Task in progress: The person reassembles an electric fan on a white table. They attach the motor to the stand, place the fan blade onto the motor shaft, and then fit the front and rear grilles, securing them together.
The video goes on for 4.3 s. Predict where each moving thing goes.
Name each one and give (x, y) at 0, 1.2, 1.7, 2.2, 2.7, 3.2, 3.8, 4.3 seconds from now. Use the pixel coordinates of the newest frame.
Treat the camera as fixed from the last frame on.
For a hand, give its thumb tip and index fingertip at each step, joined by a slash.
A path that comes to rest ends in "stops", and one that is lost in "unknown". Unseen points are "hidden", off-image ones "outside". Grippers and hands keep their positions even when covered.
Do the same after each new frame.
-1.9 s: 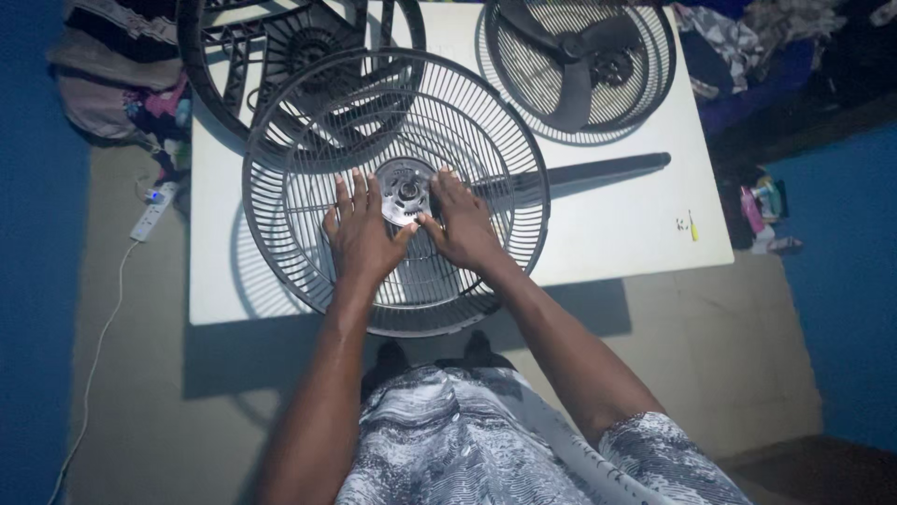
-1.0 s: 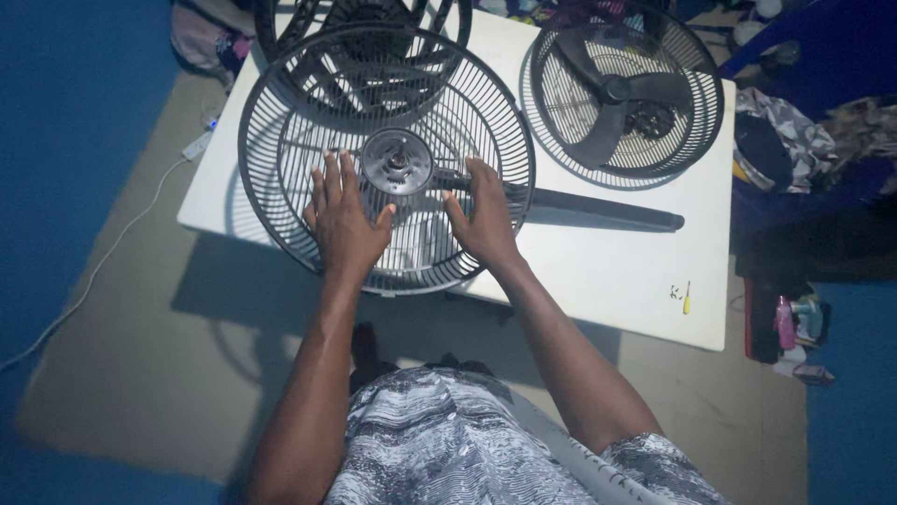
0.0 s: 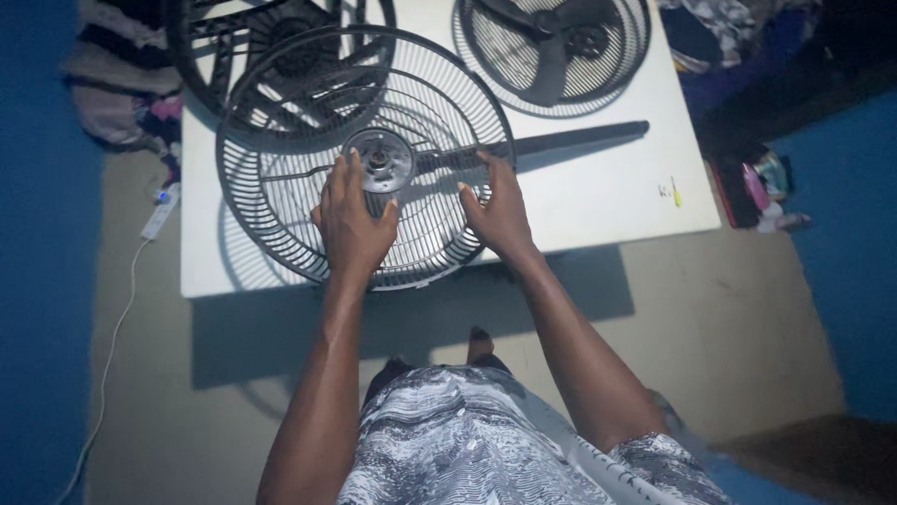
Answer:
left hand: (393, 207)/(350, 152) (506, 185)/(473, 134) (521, 145)/(492, 89) (519, 129)/(495, 70) (485, 129)/(450, 73) (381, 163)/(328, 122) (227, 219)/(166, 199) (187, 214)/(115, 201)
right hand: (464, 187)/(481, 154) (568, 177)/(583, 149) (581, 138)/(596, 113) (585, 111)/(601, 87) (537, 97)/(548, 67) (440, 116)/(445, 85) (368, 152)/(377, 127) (334, 190)/(332, 156)

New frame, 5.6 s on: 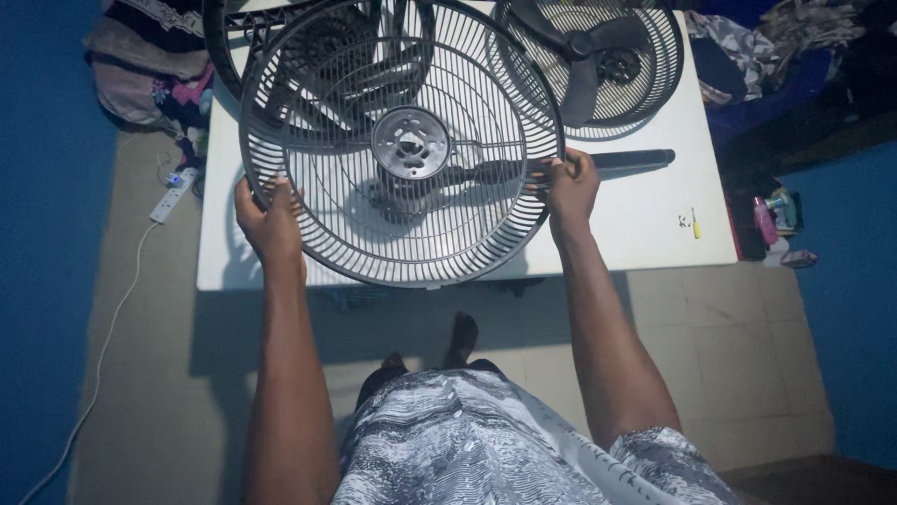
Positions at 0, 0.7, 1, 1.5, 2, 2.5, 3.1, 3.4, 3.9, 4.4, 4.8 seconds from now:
large black fan grille with round hub plate: (406, 142) (414, 114) (419, 123) (415, 74) (420, 69) (426, 65) (423, 70) (443, 60) (423, 58) (447, 71) (425, 72)
left hand: (282, 182)/(261, 172) (318, 208)/(296, 163) (292, 190)/(288, 155) (331, 168)/(315, 136) (358, 190)/(346, 156) (347, 152)/(330, 123) (332, 167)/(338, 128) (330, 141)/(350, 119) (340, 160)/(338, 159) (344, 153)/(347, 127) (350, 185)/(336, 139)
right hand: (556, 161)/(557, 150) (557, 166)/(562, 158) (570, 145)/(552, 142) (544, 158)/(530, 143) (548, 151)/(531, 145) (545, 152)/(526, 142) (573, 132)/(547, 132) (545, 160)/(531, 146) (579, 138)/(539, 136) (541, 166)/(529, 156) (565, 148)/(556, 147)

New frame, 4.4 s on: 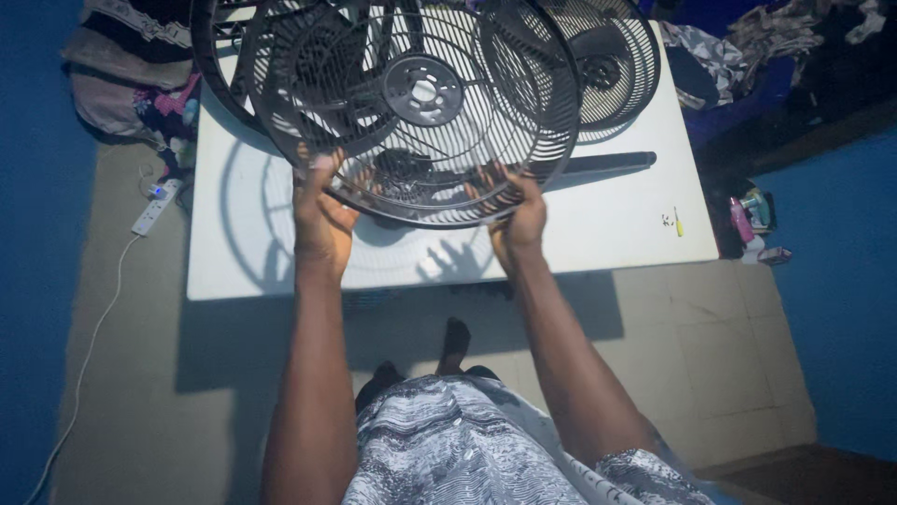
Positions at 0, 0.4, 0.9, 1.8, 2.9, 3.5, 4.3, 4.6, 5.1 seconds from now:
large black fan grille with round hub plate: (419, 90) (398, 91) (405, 129) (395, 167) (367, 188) (336, 203) stops
left hand: (319, 170)/(323, 145) (327, 201)/(311, 157) (321, 235)/(287, 176) (325, 266)/(299, 219) (248, 240)/(211, 215) (307, 225)/(278, 192) (342, 253)/(296, 180) stops
right hand: (514, 179)/(503, 169) (536, 161)/(527, 161) (539, 190)/(535, 184) (522, 211)/(518, 206) (429, 182)/(437, 166) (372, 217)/(383, 185) (379, 210)/(391, 195) stops

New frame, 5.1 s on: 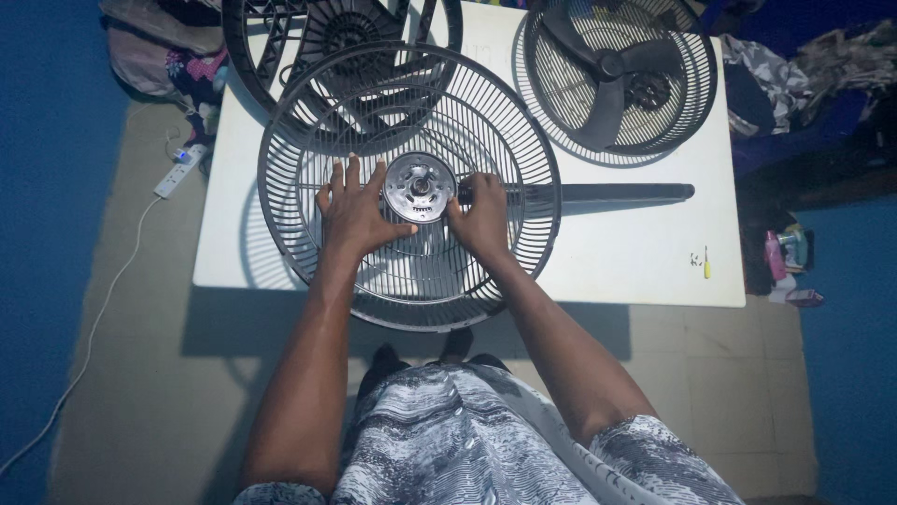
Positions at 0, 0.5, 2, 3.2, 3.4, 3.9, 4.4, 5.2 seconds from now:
large black fan grille with round hub plate: (415, 187) (415, 187) (423, 189) (441, 150) stops
left hand: (414, 237)/(381, 165) (415, 235)/(381, 165) (428, 235)/(394, 165) (474, 190)/(439, 121) (506, 180)/(473, 109) (582, 199)/(565, 137) (625, 179)/(617, 117) (632, 138)/(628, 80)
right hand: (453, 201)/(465, 187) (453, 200)/(464, 186) (455, 212)/(473, 178) (529, 190)/(548, 158) (566, 181)/(586, 148) (635, 190)/(658, 158) (671, 175)/(694, 149) (659, 128)/(673, 109)

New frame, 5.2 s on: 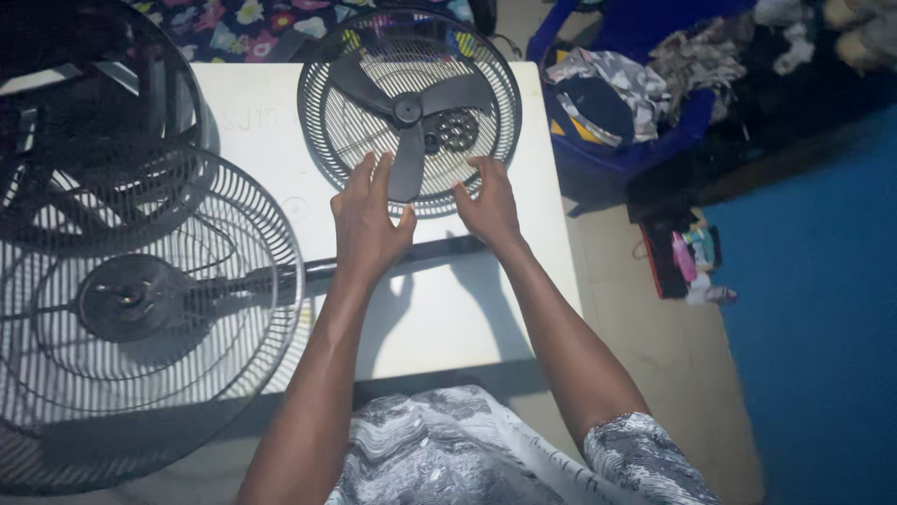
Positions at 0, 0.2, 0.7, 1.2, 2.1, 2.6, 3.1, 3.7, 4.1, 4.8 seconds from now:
large black fan grille with round hub plate: (119, 302) (119, 302) (119, 302) (119, 302) (119, 302) (119, 302) (119, 302) (119, 302) (119, 302) (162, 320)
black plastic spoked lock nut: (457, 132) (457, 132) (458, 142) (461, 139) (450, 144) (356, 192) (300, 260) (288, 300) (263, 311) (219, 338)
left hand: (411, 211)/(384, 151) (424, 202)/(400, 143) (432, 196)/(409, 140) (412, 202)/(386, 149) (400, 204)/(372, 164) (335, 206)/(312, 174) (276, 263)/(258, 220) (249, 311)/(238, 271) (155, 318)/(149, 289) (189, 330)/(174, 290)
right hand: (457, 184)/(471, 160) (467, 176)/(478, 152) (453, 167)/(464, 134) (453, 162)/(459, 135) (442, 176)/(467, 114) (363, 232)/(364, 140) (305, 311)/(319, 216) (291, 349)/(303, 260) (270, 343)/(291, 260) (221, 368)/(260, 289)

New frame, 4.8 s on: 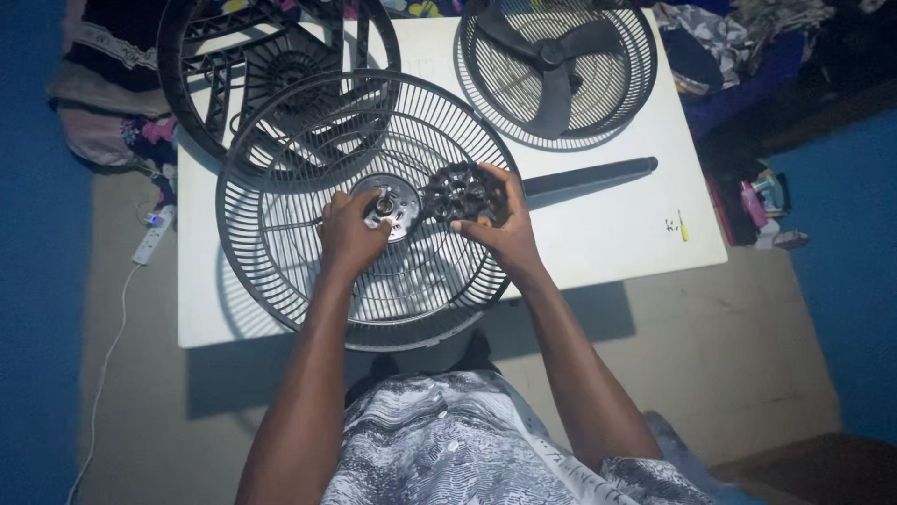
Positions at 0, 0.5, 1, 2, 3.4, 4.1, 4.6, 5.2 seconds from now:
large black fan grille with round hub plate: (378, 209) (378, 199) (378, 198) (421, 181) (394, 189) stops
black plastic spoked lock nut: (464, 196) (467, 181) (453, 170) (439, 163) (402, 185) stops
left hand: (388, 225)/(377, 192) (399, 201)/(385, 184) (394, 186)/(389, 179) (399, 180)/(401, 161) (380, 189)/(378, 174) (387, 198)/(379, 176) stops
right hand: (456, 227)/(481, 167) (466, 212)/(480, 151) (458, 196)/(464, 136) (436, 191)/(446, 125) (400, 216)/(413, 154) (397, 221)/(410, 158) (401, 218)/(409, 156) (403, 219)/(416, 159)

